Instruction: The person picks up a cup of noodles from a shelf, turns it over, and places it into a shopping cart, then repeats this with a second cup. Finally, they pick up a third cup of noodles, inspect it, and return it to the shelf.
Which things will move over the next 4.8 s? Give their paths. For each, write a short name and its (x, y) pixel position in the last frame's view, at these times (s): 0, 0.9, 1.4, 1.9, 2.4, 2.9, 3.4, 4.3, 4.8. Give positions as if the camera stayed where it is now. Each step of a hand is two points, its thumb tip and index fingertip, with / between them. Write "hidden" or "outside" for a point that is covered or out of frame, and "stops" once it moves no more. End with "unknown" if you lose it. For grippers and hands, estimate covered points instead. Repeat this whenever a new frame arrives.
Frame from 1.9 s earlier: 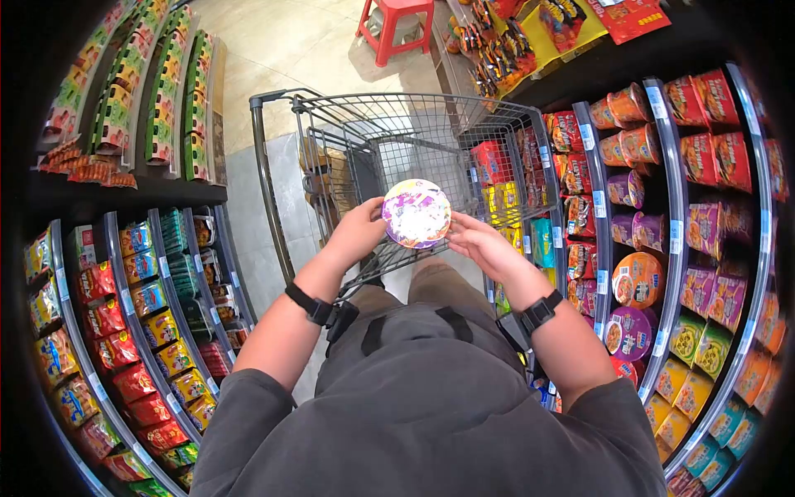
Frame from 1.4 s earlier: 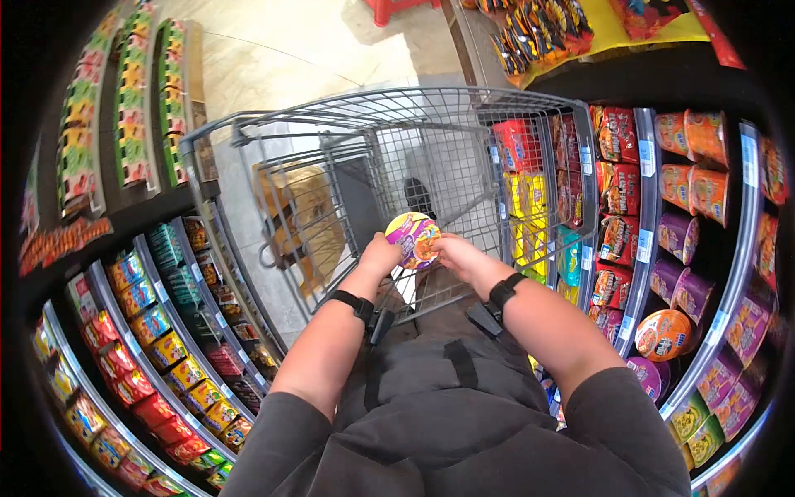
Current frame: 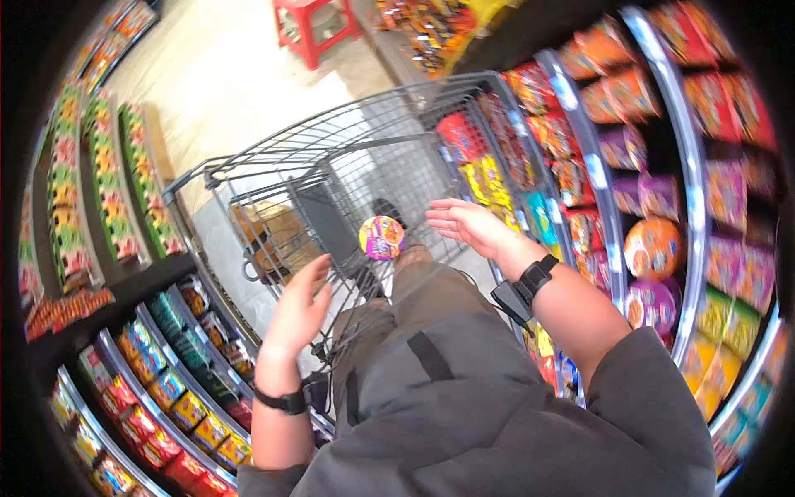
purple noodle cup: (755, 276) (755, 276) (755, 276) (755, 276) (749, 279) (755, 297) (694, 353) (472, 418) (349, 316)
left hand: (326, 287)/(326, 257) (556, 336)/(574, 305) (658, 354)/(674, 333) (741, 305)/(751, 278) (754, 266)/(764, 241) (762, 307)/(771, 269) (697, 383)/(712, 344) outside/(418, 483) (307, 369)/(290, 326)
right hand: (445, 210)/(433, 205) (625, 398)/(623, 378) (668, 422)/(675, 395) (707, 392)/(727, 358) (738, 343)/(755, 314) (733, 371)/(748, 339) (686, 407)/(699, 361) (577, 457)/(550, 395) (423, 359)/(396, 313)

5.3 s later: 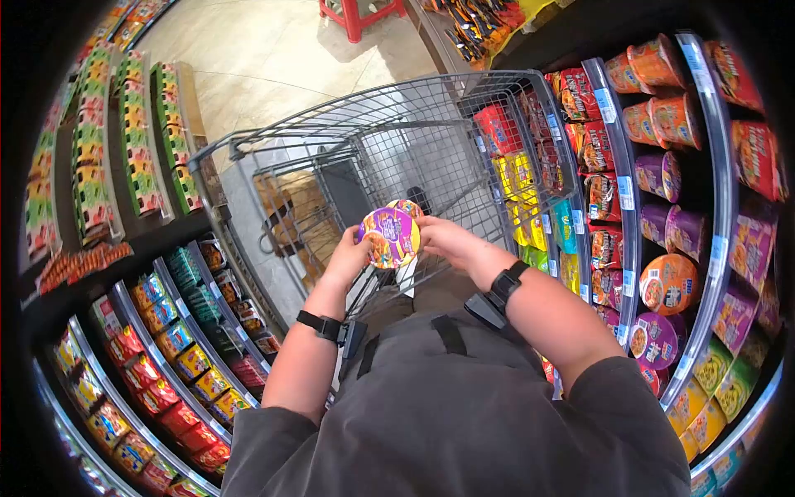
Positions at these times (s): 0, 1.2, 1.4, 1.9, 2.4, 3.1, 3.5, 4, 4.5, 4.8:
purple noodle cup: (389, 237) (397, 228) (397, 219) stops
left hand: (371, 242)/(363, 227) (365, 228)/(360, 217) (331, 244)/(330, 223) (294, 293)/(300, 275) (397, 339)/(412, 317) (575, 420)/(593, 406) (607, 419)/(622, 408) (720, 395)/(734, 387) (735, 382)/(750, 370) (735, 381)/(748, 372)
right hand: (416, 239)/(403, 226) (432, 213)/(427, 204) (456, 207)/(448, 197) (526, 328)/(518, 313) (558, 403)/(560, 385) (577, 458)/(584, 447) (594, 460)/(602, 449) (657, 467)/(679, 450) (700, 434)/(721, 421) (702, 437)/(717, 424)

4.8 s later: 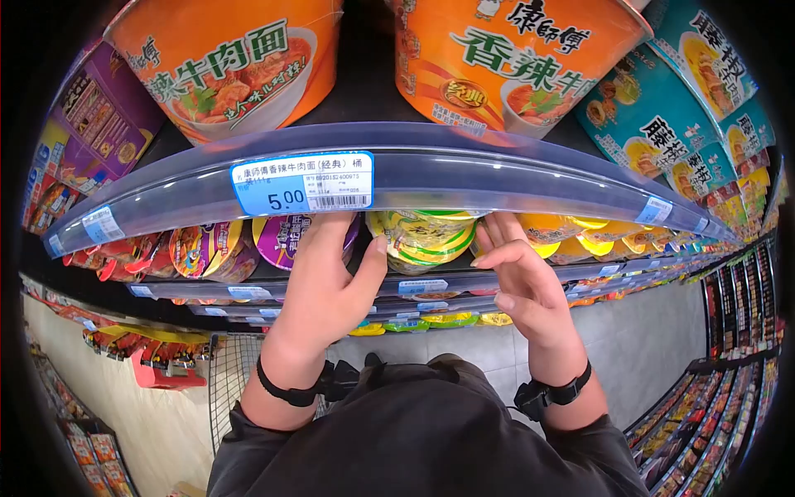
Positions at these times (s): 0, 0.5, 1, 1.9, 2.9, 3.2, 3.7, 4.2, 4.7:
green and yellow noodle cup: (425, 227) (437, 268) (447, 407) outside outside (300, 476) stops
left hand: (374, 243)/(369, 190) (382, 364)/(353, 306) (422, 465)/(405, 442) outside outside (295, 492)/(299, 485) (295, 483)/(301, 477) (294, 489)/(294, 484) outside
right hand: (497, 311)/(479, 267) (556, 357)/(534, 323) (531, 399)/(486, 363) outside (290, 496)/(286, 489) (291, 471)/(291, 465) (286, 462)/(288, 457) (284, 466)/(285, 456) (313, 461)/(307, 454)

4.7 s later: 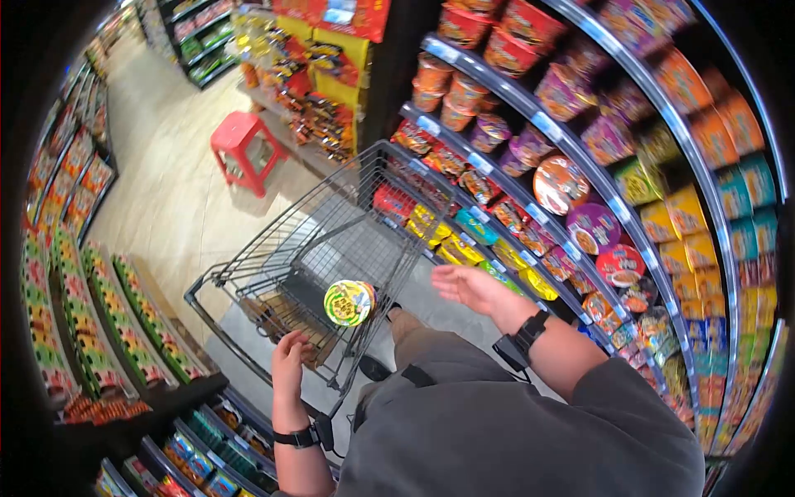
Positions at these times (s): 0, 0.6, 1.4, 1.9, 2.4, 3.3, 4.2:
green and yellow noodle cup: (638, 183) (638, 183) (638, 183) (637, 183) (640, 185) (610, 243) (342, 295)
left hand: (298, 344)/(302, 332) (365, 294)/(371, 282) (603, 214)/(604, 197) (622, 183)/(621, 163) (634, 189)/(635, 166) (600, 263)/(599, 239) (315, 356)/(299, 315)
right hand: (448, 273)/(436, 268) (562, 294)/(547, 284) (673, 279)/(661, 260) (661, 232)/(662, 206) (657, 232)/(658, 205) (649, 281)/(633, 249) (417, 308)/(381, 266)

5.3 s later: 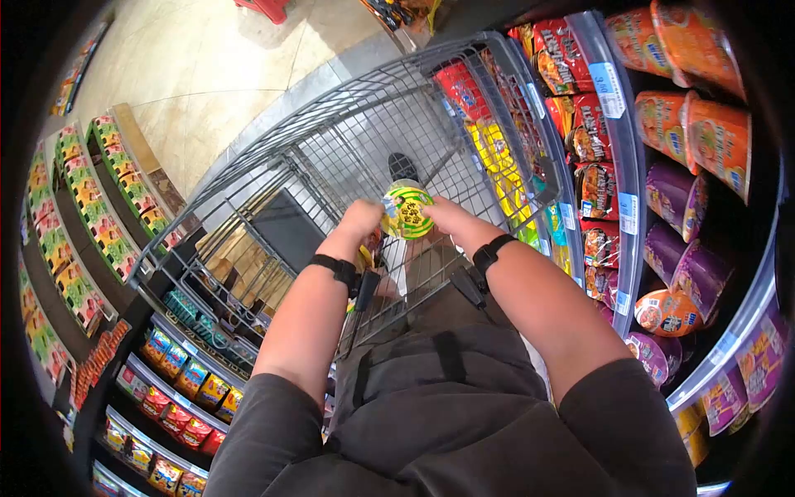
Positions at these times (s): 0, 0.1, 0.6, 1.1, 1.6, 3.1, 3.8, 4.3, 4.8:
left hand: (382, 206)/(377, 217) (383, 207)/(379, 220) (373, 205)/(367, 212) (259, 273)/(261, 249) (231, 397)/(232, 379) outside outside outside outside
right hand: (417, 211)/(418, 201) (415, 212)/(416, 205) (414, 213)/(413, 206) (460, 202)/(453, 196) (505, 343)/(493, 327) (593, 394)/(593, 386) (596, 387)/(594, 380) (600, 391)/(598, 382) (612, 412)/(612, 401)

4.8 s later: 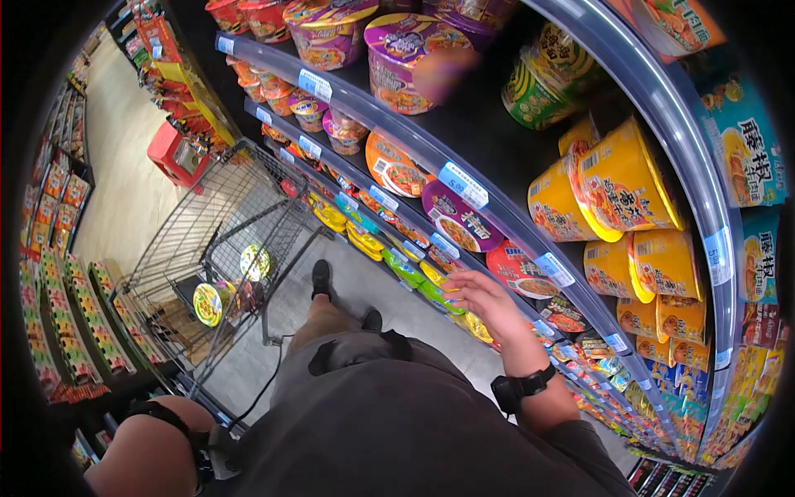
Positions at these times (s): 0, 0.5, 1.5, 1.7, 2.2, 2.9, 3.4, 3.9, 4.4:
purple noodle cup: (412, 62) (412, 62) (400, 80) (360, 153) (289, 277) (140, 334) (128, 306) (201, 257) (246, 262)
right hand: (465, 289)/(452, 277) (477, 189)/(458, 155) (493, 171)/(462, 125) (469, 243)/(445, 168) (394, 339)/(357, 261) (160, 360)/(152, 309) (132, 317)/(134, 279) (200, 241)/(209, 236) (249, 260)/(254, 266)

